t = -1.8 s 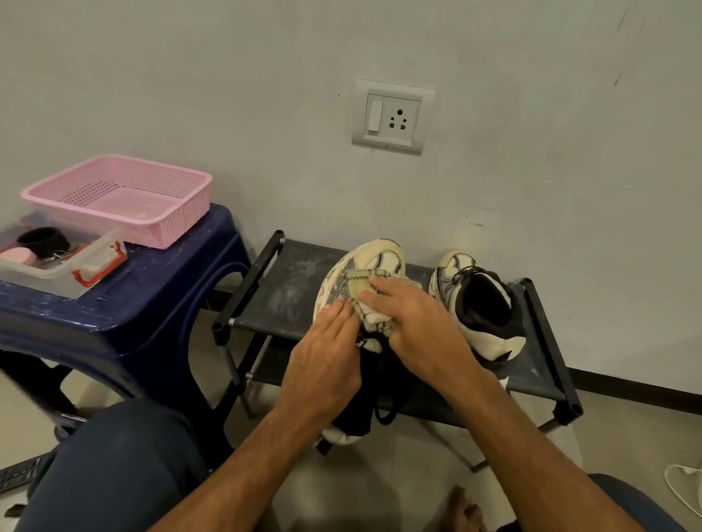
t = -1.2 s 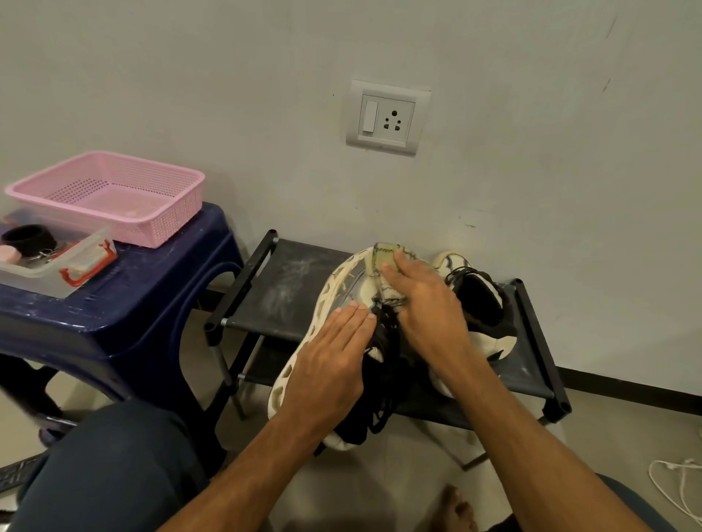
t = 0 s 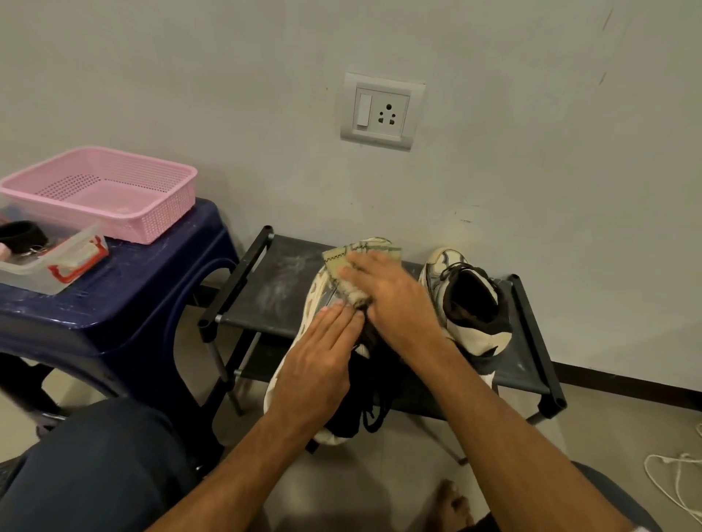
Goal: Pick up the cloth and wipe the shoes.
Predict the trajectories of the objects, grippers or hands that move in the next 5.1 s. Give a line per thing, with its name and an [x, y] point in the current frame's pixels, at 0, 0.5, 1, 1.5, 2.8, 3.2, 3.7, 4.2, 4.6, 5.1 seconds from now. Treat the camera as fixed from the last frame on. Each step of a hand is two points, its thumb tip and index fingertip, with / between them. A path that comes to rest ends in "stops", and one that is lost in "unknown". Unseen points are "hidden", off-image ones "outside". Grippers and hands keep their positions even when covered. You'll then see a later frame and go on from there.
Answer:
checked cleaning cloth: [353, 271] [402, 257] [362, 270] [382, 261] [358, 279] [364, 282] [381, 277] [445, 243] [378, 279] [394, 273]
left hand: [343, 343]/[356, 313] [353, 344]/[367, 317] [342, 344]/[358, 317] [360, 351]/[378, 326] [366, 350]/[379, 322] [365, 350]/[380, 324] [369, 356]/[386, 328] [362, 347]/[369, 313] [350, 340]/[362, 311] [361, 343]/[375, 314]
right hand: [370, 292]/[344, 266] [420, 278]/[402, 231] [389, 299]/[349, 270] [407, 274]/[379, 251] [377, 292]/[348, 282] [389, 297]/[356, 277] [404, 295]/[380, 250] [453, 247]/[441, 243] [388, 291]/[377, 269] [413, 285]/[409, 268]

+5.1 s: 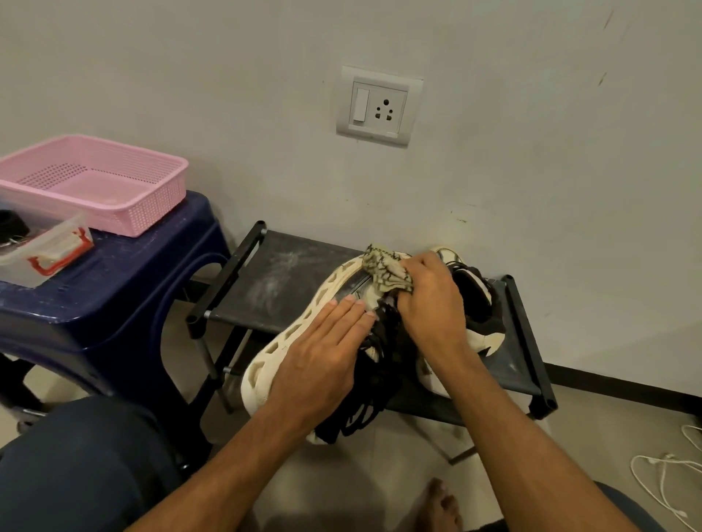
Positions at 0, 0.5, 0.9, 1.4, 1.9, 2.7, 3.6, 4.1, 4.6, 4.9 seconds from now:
checked cleaning cloth: [388, 271] [394, 257] [405, 255] [378, 265] [371, 270] [330, 300] [381, 280] [391, 269] [394, 259] [370, 289]
left hand: [353, 341]/[368, 312] [361, 350]/[375, 322] [361, 353]/[376, 325] [362, 353]/[379, 328] [368, 357]/[383, 333] [363, 356]/[380, 337] [362, 349]/[379, 322] [355, 341]/[362, 315] [343, 339]/[345, 318] [345, 327]/[341, 323]
right hand: [407, 283]/[403, 265] [410, 265]/[404, 254] [418, 268]/[410, 246] [396, 276]/[387, 249] [384, 280]/[376, 276] [348, 297]/[331, 284] [389, 277]/[379, 271] [404, 275]/[396, 270] [401, 255]/[391, 250] [381, 293]/[369, 288]

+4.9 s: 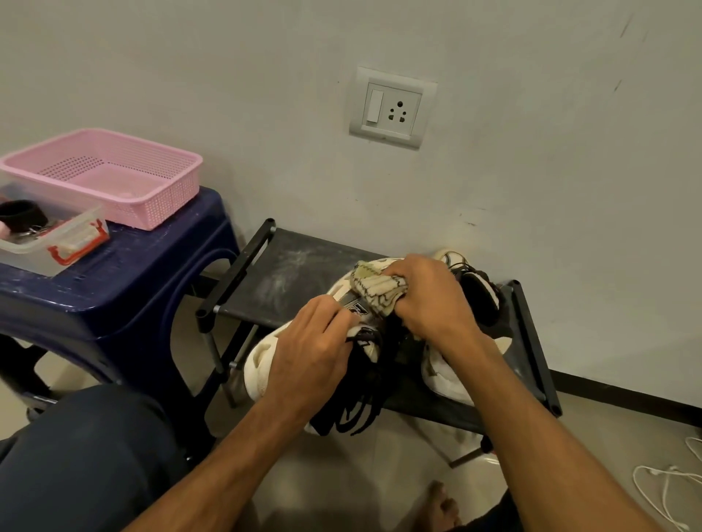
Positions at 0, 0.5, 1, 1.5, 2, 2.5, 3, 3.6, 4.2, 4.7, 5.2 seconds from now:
checked cleaning cloth: [378, 289] [379, 283] [401, 274] [424, 260] [352, 295] [386, 277] [345, 287] [366, 268] [371, 275] [377, 313] [425, 272]
white and black sneaker: [330, 341] [333, 339] [337, 340] [315, 324] [322, 331] [325, 330] [325, 336] [326, 336] [323, 333] stops
left hand: [353, 325]/[349, 322] [349, 327]/[351, 322] [365, 341]/[356, 313] [343, 320]/[338, 304] [353, 341]/[357, 335] [357, 355]/[361, 339] [358, 348]/[364, 338] [357, 348]/[362, 343] [356, 348]/[362, 335] [361, 352]/[364, 334] [360, 345]/[359, 321]
right hand: [389, 293]/[377, 288] [393, 294]/[378, 281] [410, 282]/[403, 281] [431, 258]/[432, 277] [357, 297]/[346, 298] [395, 286]/[389, 294] [352, 290]/[348, 290] [374, 276]/[369, 276] [382, 287]/[370, 291] [381, 317]/[392, 330] [439, 276]/[431, 284]

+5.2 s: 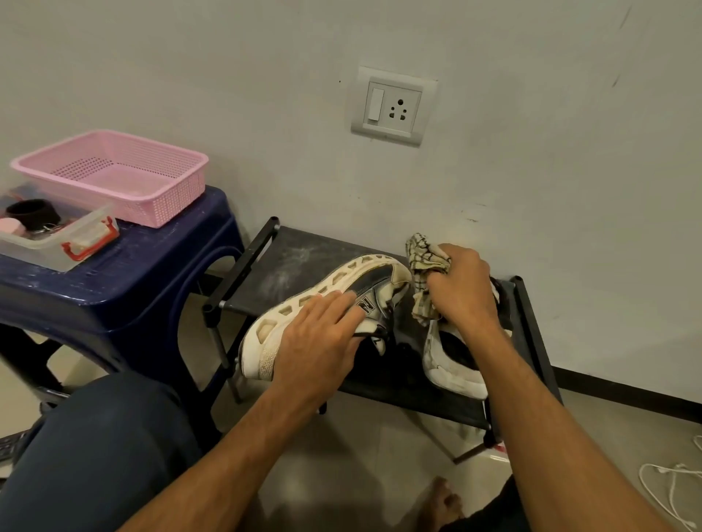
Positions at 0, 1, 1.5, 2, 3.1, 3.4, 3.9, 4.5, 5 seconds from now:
checked cleaning cloth: [426, 267] [392, 286] [378, 275] [363, 275] [344, 294] [376, 272] [345, 298] [372, 272] [353, 295]
white and black sneaker: [328, 322] [330, 322] [333, 323] [339, 323] stops
left hand: [362, 339]/[361, 315] [364, 329]/[358, 320] [369, 329]/[364, 303] [330, 319]/[347, 300] [329, 332]/[354, 294] [333, 327]/[351, 292] [335, 325]/[352, 300] [338, 327]/[352, 294] [338, 328]/[355, 294]
right hand: [440, 271]/[432, 279] [410, 294]/[394, 284] [384, 276]/[364, 268] [373, 287]/[351, 262] [355, 303]/[327, 278] [399, 288]/[372, 249] [360, 301]/[346, 275] [394, 280]/[374, 250] [366, 299]/[338, 283]

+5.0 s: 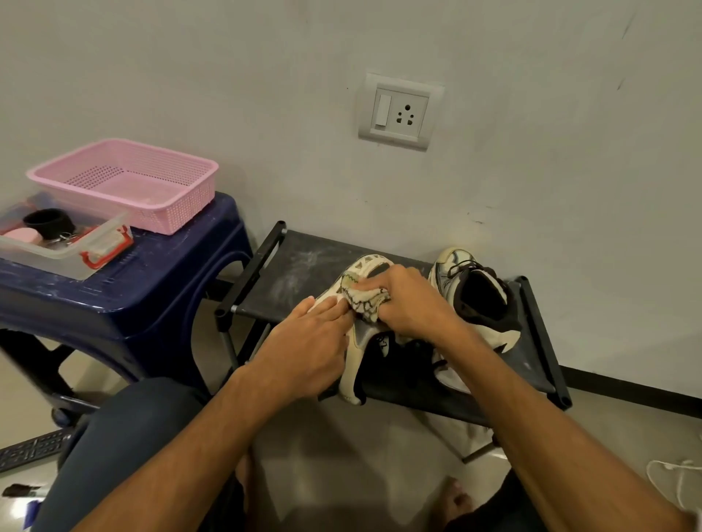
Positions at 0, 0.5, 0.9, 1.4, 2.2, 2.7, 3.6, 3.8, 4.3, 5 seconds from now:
checked cleaning cloth: [365, 298] [371, 294] [381, 267] [349, 306] [367, 293] [363, 316] [340, 295] [347, 273] [353, 266] [345, 273]
white and black sneaker: [353, 326] [348, 325] [357, 318] [355, 319] [353, 317] [355, 318] [354, 310] stops
left hand: [353, 331]/[367, 297] [309, 375]/[349, 296] [344, 369]/[350, 290] [333, 369]/[356, 291] [340, 363]/[356, 288] [342, 367]/[352, 290] [335, 363]/[336, 299] [335, 363]/[334, 284] stops
right hand: [378, 302]/[350, 287] [393, 305]/[363, 272] [381, 268]/[366, 244] [363, 315]/[355, 301] [378, 303]/[366, 304] [374, 324]/[356, 328] [355, 300]/[343, 283] [358, 278]/[350, 263] [372, 268]/[358, 257] [356, 274]/[345, 260]

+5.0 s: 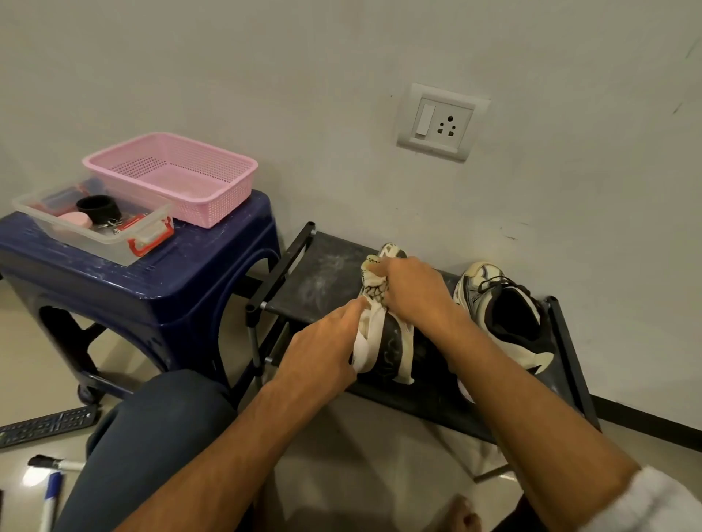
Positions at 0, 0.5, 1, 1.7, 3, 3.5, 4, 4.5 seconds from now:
checked cleaning cloth: [375, 280] [375, 314] [363, 329] [389, 355] [381, 340] [376, 359] [377, 346] [368, 348]
right hand: [387, 281]/[376, 266] [385, 324]/[377, 286] [370, 350]/[372, 293] [393, 357]/[379, 339] [385, 355]/[374, 292] [389, 373]/[357, 316] [391, 362]/[368, 324] [369, 343]/[358, 303]

